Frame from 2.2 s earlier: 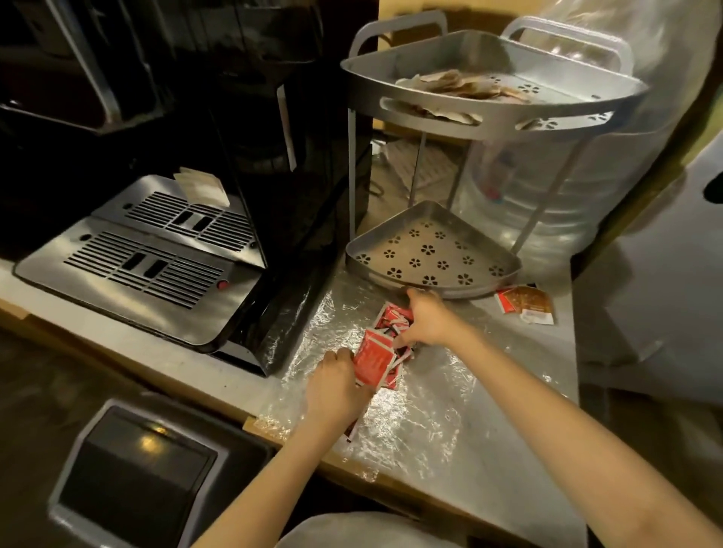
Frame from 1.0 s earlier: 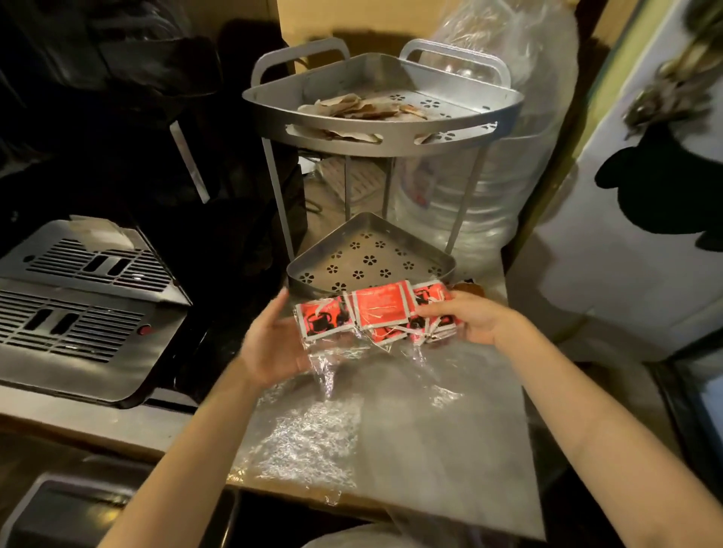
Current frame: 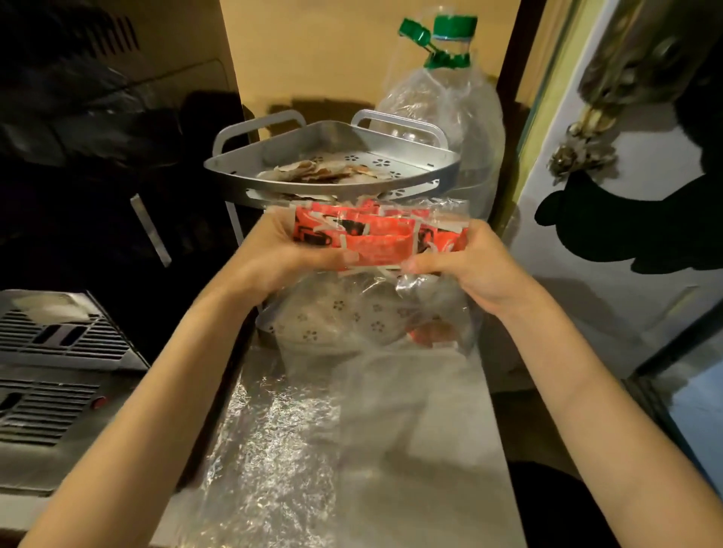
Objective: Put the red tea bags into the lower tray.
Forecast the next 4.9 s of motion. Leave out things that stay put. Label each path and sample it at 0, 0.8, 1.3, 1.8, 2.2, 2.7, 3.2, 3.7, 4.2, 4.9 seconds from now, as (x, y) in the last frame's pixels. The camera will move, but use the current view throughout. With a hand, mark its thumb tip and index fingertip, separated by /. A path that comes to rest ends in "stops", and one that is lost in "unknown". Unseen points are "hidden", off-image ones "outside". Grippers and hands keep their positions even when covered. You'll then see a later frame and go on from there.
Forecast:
bunch of red tea bags: (378, 234) (355, 283) (346, 296) (351, 299) (343, 300) (343, 311) (339, 307) (344, 312) (340, 306) (329, 306)
clear plastic bag: (373, 294) (355, 287) (340, 283) (340, 278) (341, 279) (333, 281) (339, 267) (338, 270) (340, 260) (341, 260)
left hand: (355, 262)/(362, 235) (336, 296)/(339, 264) (322, 279)/(325, 265) (318, 274)/(314, 258) (311, 273)/(310, 268) (299, 308)/(299, 302) (295, 272)/(294, 260) (292, 301)/(289, 288) (293, 271)/(292, 262) (268, 266)/(271, 256)
right hand: (401, 271)/(393, 232) (376, 305)/(377, 274) (363, 276)/(365, 266) (370, 272)/(366, 268) (375, 304)/(376, 285) (379, 308)/(376, 293) (386, 272)/(388, 265) (387, 262)/(391, 255) (387, 279)/(386, 271) (429, 242)/(419, 234)

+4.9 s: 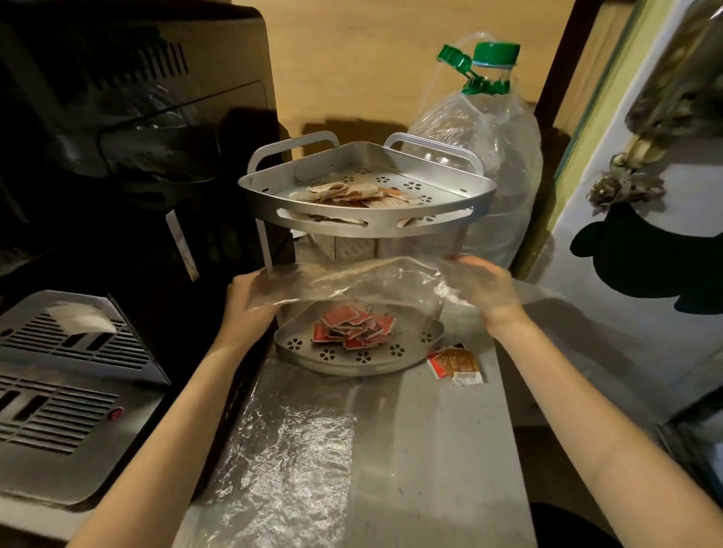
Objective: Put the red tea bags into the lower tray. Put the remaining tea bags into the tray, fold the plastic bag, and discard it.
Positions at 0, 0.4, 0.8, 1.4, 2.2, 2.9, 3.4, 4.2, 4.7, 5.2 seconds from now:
clear plastic bag: (367, 285) (380, 361) (399, 408) (405, 483) (288, 497) (280, 487) (308, 394) stops
brown and white tea bag: (464, 366) (464, 366) (464, 366) (464, 366) (464, 366) (464, 366) (464, 366) (468, 370) (484, 330) (470, 139)
brown and white tea bag: (451, 360) (451, 360) (451, 360) (451, 360) (451, 360) (451, 360) (451, 360) (458, 364) (464, 334) (415, 157)
left hand: (293, 286)/(296, 276) (295, 283)/(305, 278) (292, 355)/(307, 342) (341, 458)/(344, 442) (253, 458)/(273, 395) (297, 435)/(290, 395) (344, 397)/(328, 393) (458, 380)/(462, 351) (474, 344)/(472, 315) (428, 153)/(427, 108)
right hand: (458, 271)/(448, 261) (473, 284)/(470, 278) (486, 314)/(461, 329) (429, 371)/(423, 372) (321, 443)/(335, 398) (309, 444)/(324, 398) (406, 394)/(397, 378) (469, 379)/(477, 373) (476, 340)/(480, 333) (467, 148)/(471, 139)

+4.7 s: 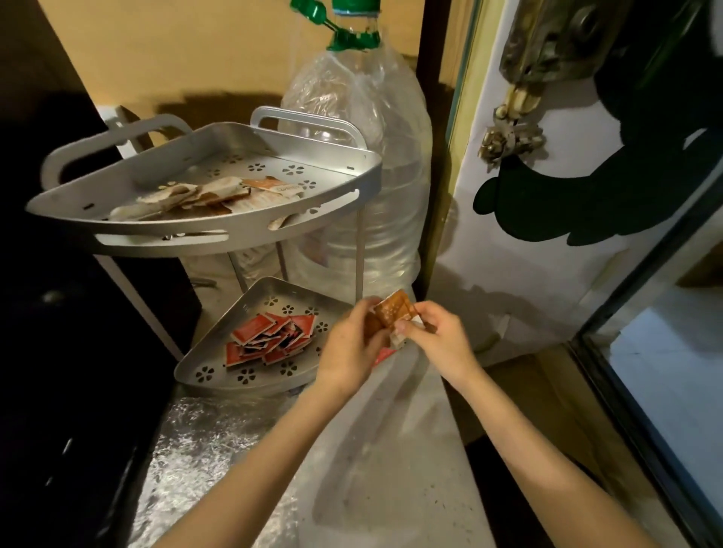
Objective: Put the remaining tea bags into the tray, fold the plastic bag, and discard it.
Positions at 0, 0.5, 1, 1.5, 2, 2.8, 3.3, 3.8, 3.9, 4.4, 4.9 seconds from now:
brown and white tea bag: (400, 313) (320, 107) (279, 164) (282, 167) stops
brown and white tea bag: (381, 321) (250, 139) (229, 172) (222, 174) (214, 176) stops
pair of red tea bags: (384, 354) (384, 354) (384, 354) (384, 354) (384, 354) (389, 356) (394, 366) (333, 327) (317, 326) (298, 347) (290, 358)
left hand: (393, 330)/(385, 299) (268, 131)/(250, 69) (218, 151)/(223, 157) (316, 122)/(335, 106) (388, 297)/(390, 282) (386, 372)/(382, 347) (394, 380)/(390, 349) (326, 329)/(334, 317) (304, 330)/(314, 314) (268, 340)/(279, 324) (211, 378)/(208, 360)
right hand: (395, 325)/(396, 317) (322, 119)/(320, 107) (284, 154)/(293, 161) (313, 136)/(292, 119) (397, 313)/(396, 284) (387, 354)/(386, 332) (388, 363)/(388, 346) (325, 344)/(327, 307) (311, 345)/(311, 308) (302, 338)/(293, 332) (301, 361)/(301, 351)

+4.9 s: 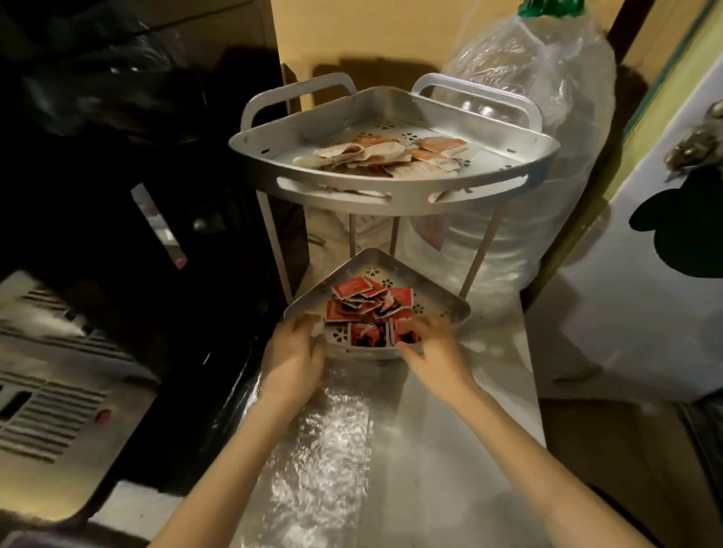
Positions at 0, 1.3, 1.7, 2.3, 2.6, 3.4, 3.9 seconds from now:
clear plastic bag: (316, 458) (297, 477) (333, 472) (396, 453) (417, 461) (371, 467) (404, 448)
crinkled clear plastic bag: (314, 461) (292, 493) (333, 483) (392, 465) (416, 471) (369, 471) (404, 456)
left hand: (318, 333)/(317, 316) (281, 446)/(263, 408) (290, 427)/(273, 401) (345, 424)/(363, 400) (346, 417)/(360, 411) (379, 398)/(404, 371) (324, 396)/(302, 336)
right hand: (400, 341)/(399, 332) (318, 447)/(339, 437) (355, 441)/(350, 428) (460, 450)/(449, 411) (482, 432)/(473, 428) (417, 438)/(420, 445) (434, 421)/(426, 406)

